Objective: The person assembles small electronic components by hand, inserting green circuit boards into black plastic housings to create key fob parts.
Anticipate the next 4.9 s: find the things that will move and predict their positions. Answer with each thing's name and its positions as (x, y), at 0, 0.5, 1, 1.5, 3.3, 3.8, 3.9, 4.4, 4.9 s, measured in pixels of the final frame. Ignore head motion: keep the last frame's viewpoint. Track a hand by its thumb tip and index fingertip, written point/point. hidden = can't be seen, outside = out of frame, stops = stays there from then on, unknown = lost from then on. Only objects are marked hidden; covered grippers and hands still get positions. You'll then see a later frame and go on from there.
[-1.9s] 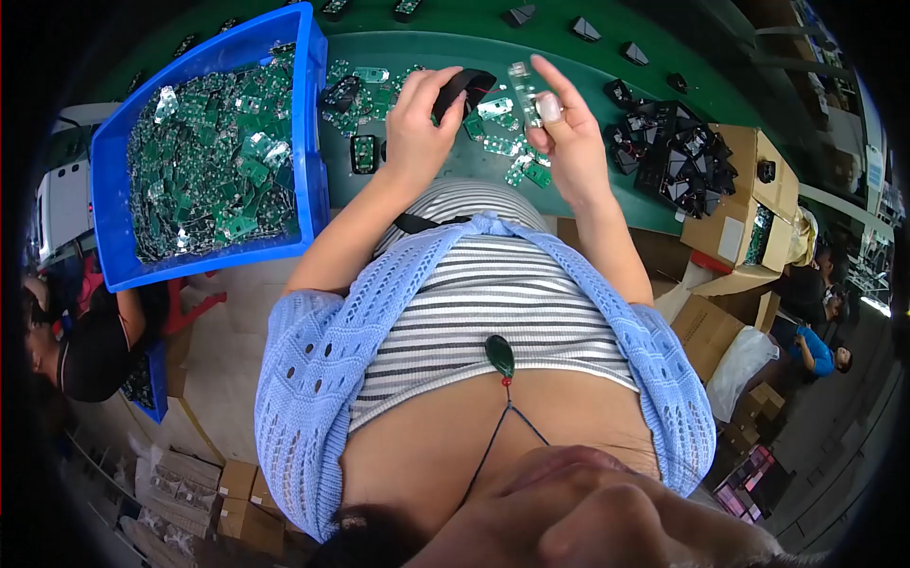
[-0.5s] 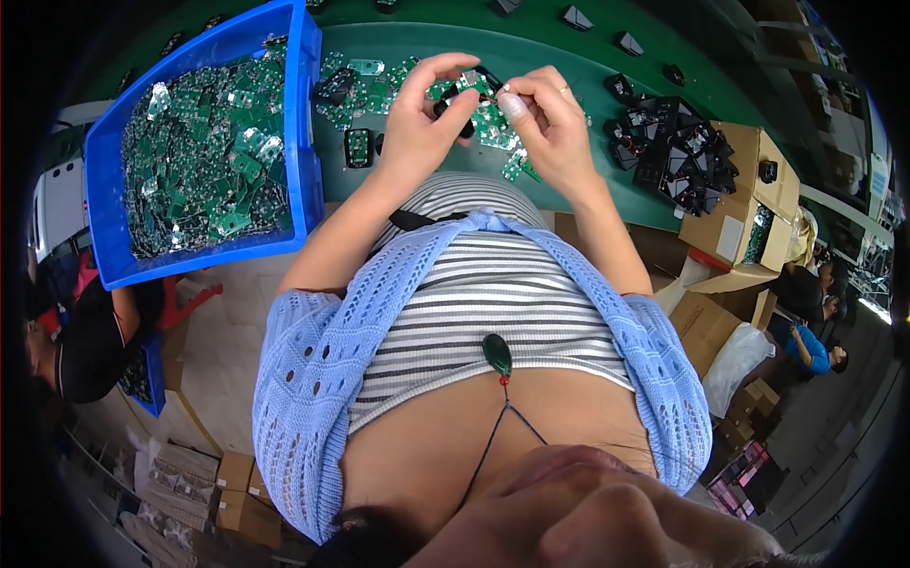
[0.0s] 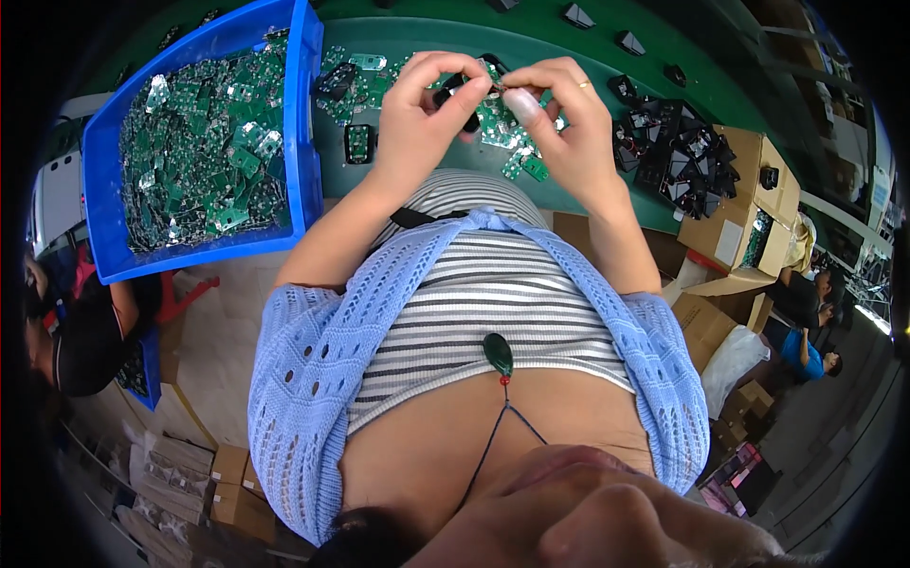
black plastic housing: (471, 91) (479, 83) (470, 73) (470, 69) (483, 79) (469, 59) (442, 48) outside hidden
green circuit board: (481, 85) (493, 76) (493, 65) (491, 61) (501, 75) (468, 55) (442, 48) outside hidden
black plastic housing: (503, 3) (503, 3) (503, 3) (503, 3) (503, 3) (503, 3) (503, 3) outside (451, 84)
left hand: (484, 85)/(482, 73) (488, 82)/(485, 53) (485, 74)/(484, 45) (487, 68)/(487, 41) (471, 77)/(472, 60) (460, 54)/(454, 48) (438, 37)/(440, 36) outside (449, 87)/(454, 90)
right hand: (510, 99)/(515, 84) (517, 94)/(524, 82) (521, 109)/(518, 84) (517, 103)/(512, 78) (510, 83)/(510, 74) (486, 60)/(484, 41) (494, 26)/(498, 12) outside (508, 90)/(507, 69)

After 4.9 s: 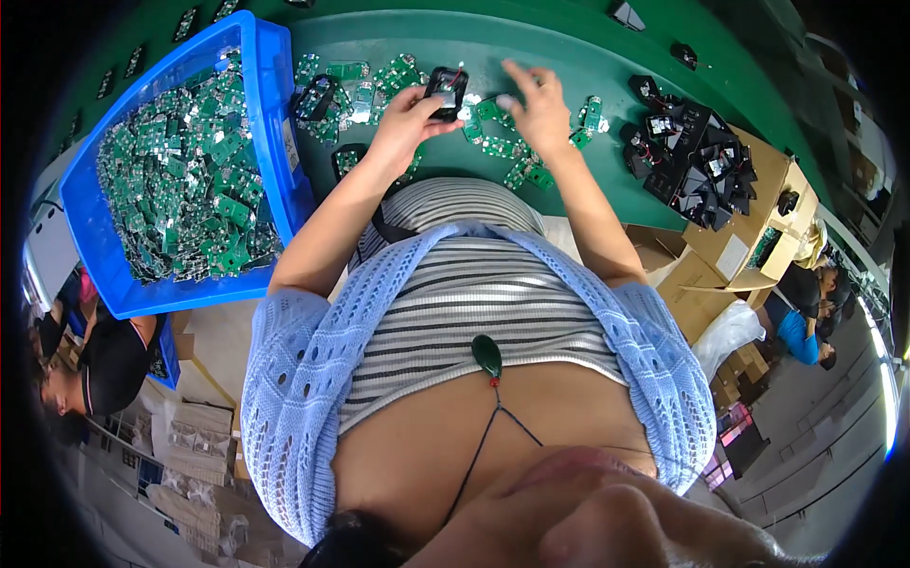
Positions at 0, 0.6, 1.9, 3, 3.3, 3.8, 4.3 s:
black plastic housing: (445, 92) (469, 135) (482, 136) (483, 163) (487, 163) (486, 174) (486, 154)
green circuit board: hidden hidden (539, 136) (487, 167) (489, 169) (485, 173) (508, 159)
left hand: (442, 94)/(449, 91) (466, 129)/(474, 121) (473, 139)/(464, 118) (494, 172)/(496, 132) (492, 176)/(499, 164) (492, 176)/(496, 156) (492, 175)/(493, 122)
right hand: (511, 86)/(512, 63) (515, 147)/(510, 123) (559, 170)/(565, 142) (507, 173)/(510, 160) (523, 174)/(526, 166) (511, 186)/(522, 175) (516, 173)/(527, 171)

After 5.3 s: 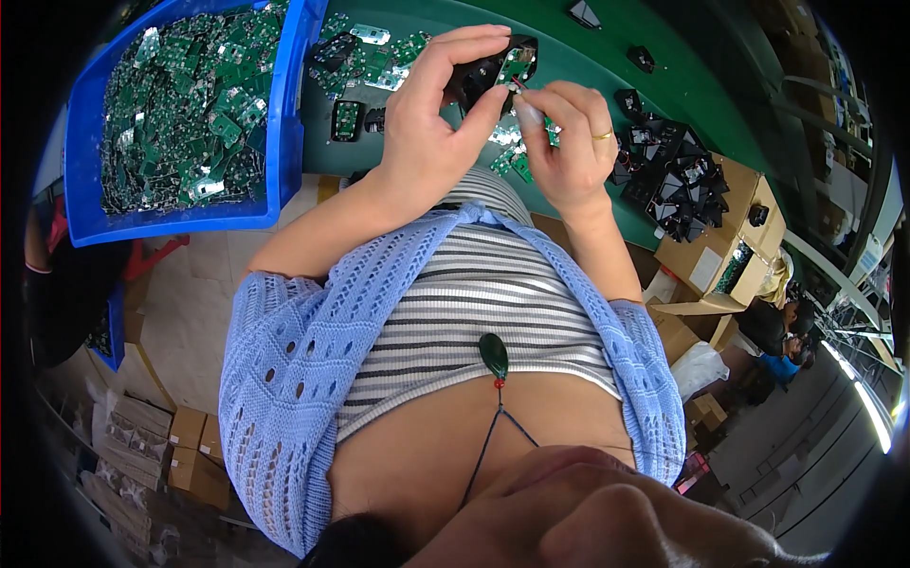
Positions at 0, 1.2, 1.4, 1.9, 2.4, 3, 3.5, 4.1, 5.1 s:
black plastic housing: (496, 74) (494, 74) (497, 67) (502, 71) (495, 101) (488, 96) (488, 83) (429, 2) hidden
green circuit board: (515, 72) (516, 73) (518, 68) (525, 72) (505, 105) (498, 104) (489, 83) (429, 2) hidden
black plastic housing: (569, 7) (569, 7) (569, 7) (569, 7) (569, 7) (569, 7) (569, 7) (569, 7) (470, 82)
left hand: (498, 88)/(501, 41) (507, 90)/(505, 44) (509, 85)/(503, 38) (515, 93)/(513, 45) (484, 93)/(493, 66) (484, 98)/(475, 76) (483, 83)/(471, 66) outside (443, 103)/(444, 93)
right hand: (519, 100)/(532, 93) (524, 100)/(523, 83) (525, 93)/(552, 60) (530, 88)/(552, 57) (535, 119)/(567, 85) (508, 118)/(513, 112) (501, 96)/(511, 87) outside (530, 106)/(554, 101)

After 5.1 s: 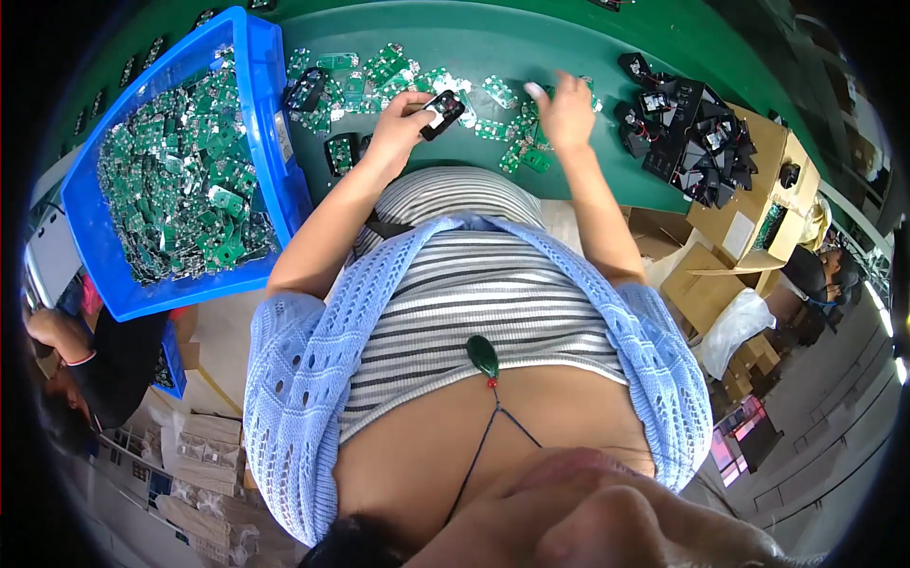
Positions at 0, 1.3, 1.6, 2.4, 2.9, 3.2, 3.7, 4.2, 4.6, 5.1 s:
black plastic housing: (441, 114) (468, 142) (466, 145) (454, 121) (464, 134) (464, 120) (471, 135) (474, 128) (473, 132) (476, 136)
green circuit board: hidden (529, 139) (532, 137) (485, 126) (495, 123) (478, 121) (484, 138) (489, 136) (488, 135) (493, 141)
left hand: (434, 109)/(433, 96) (468, 138)/(476, 115) (465, 142)/(470, 118) (465, 114)/(445, 90) (490, 134)/(476, 103) (475, 135)/(485, 106) (487, 145)/(484, 133) (479, 146)/(476, 100) (474, 146)/(476, 105) (480, 146)/(480, 111)
right hand: (528, 90)/(552, 78) (511, 146)/(510, 122) (527, 145)/(524, 126) (507, 155)/(521, 133) (514, 139)/(530, 112) (514, 138)/(519, 135) (508, 155)/(512, 142) (512, 163)/(518, 164) stops

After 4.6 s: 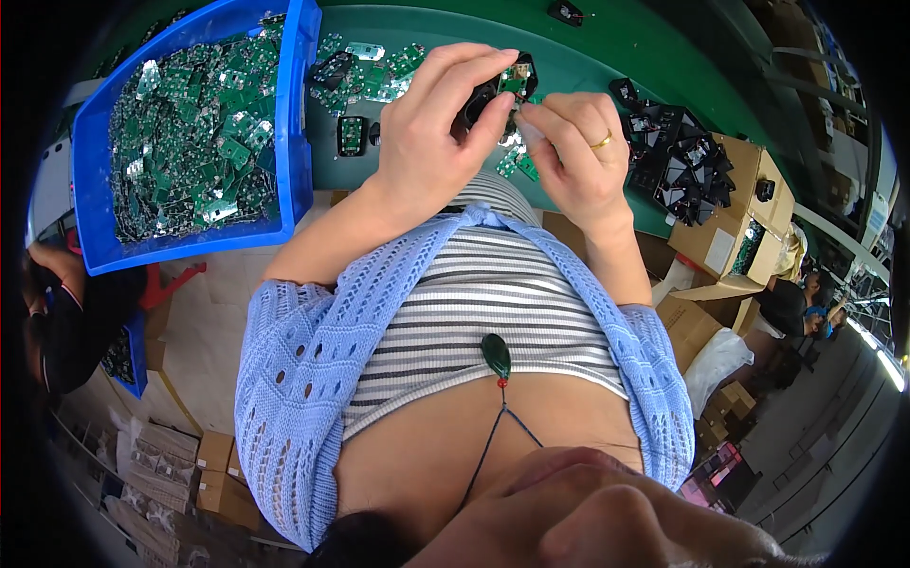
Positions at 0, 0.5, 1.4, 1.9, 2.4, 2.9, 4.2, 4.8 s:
black plastic housing: (499, 88) (504, 88) (506, 80) (487, 64) (477, 103) (489, 97) outside hidden
green circuit board: (513, 88) (519, 88) (520, 82) (497, 68) (478, 113) (505, 96) outside hidden
black plastic housing: hidden hidden hidden hidden hidden hidden outside (459, 122)
left hand: (500, 97)/(510, 56) (507, 93)/(516, 56) (506, 87)/(514, 51) (486, 65)/(484, 37) (481, 104)/(491, 83) (483, 99)/(475, 78) outside (457, 118)/(459, 104)
right hand: (531, 127)/(532, 111) (536, 120)/(539, 108) (526, 116)/(554, 57) (513, 83)/(533, 52) (500, 138)/(496, 111) (520, 103)/(522, 95) (450, 5)/outside (531, 105)/(544, 94)

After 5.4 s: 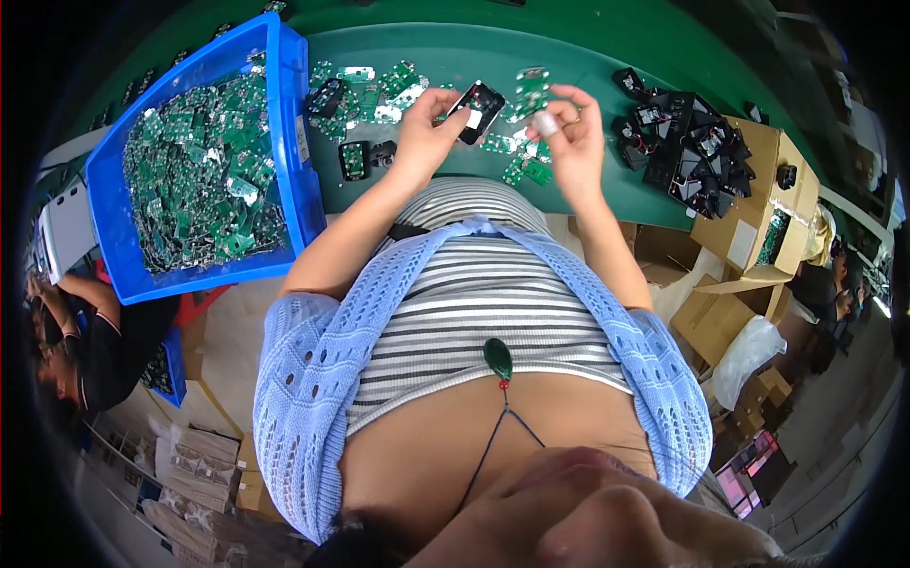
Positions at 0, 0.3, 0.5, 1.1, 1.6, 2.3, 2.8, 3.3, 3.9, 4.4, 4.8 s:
black plastic housing: (475, 112) (481, 118) (483, 117) (491, 113) (475, 130) (468, 136) (476, 126) (468, 119) (468, 115) (476, 113) (476, 115)
green circuit board: (530, 94) (491, 102) (487, 106) (497, 117) (488, 120) (485, 118) (494, 120) (490, 110) (489, 105) stops
left hand: (467, 109)/(463, 97) (477, 110)/(467, 93) (475, 110)/(466, 93) (478, 111)/(469, 91) (489, 123)/(483, 98) (485, 121)/(483, 111) (480, 121)/(482, 80) (475, 123)/(475, 82) (477, 122)/(479, 79) stops
right hand: (542, 112)/(556, 85) (509, 126)/(524, 94) (508, 129)/(521, 98) (513, 137)/(525, 109) (510, 123)/(512, 113) (505, 132)/(506, 123) (522, 133)/(525, 119) (518, 135)/(514, 119) (512, 129)/(511, 116) (506, 126)/(514, 115) (509, 127)/(519, 116)

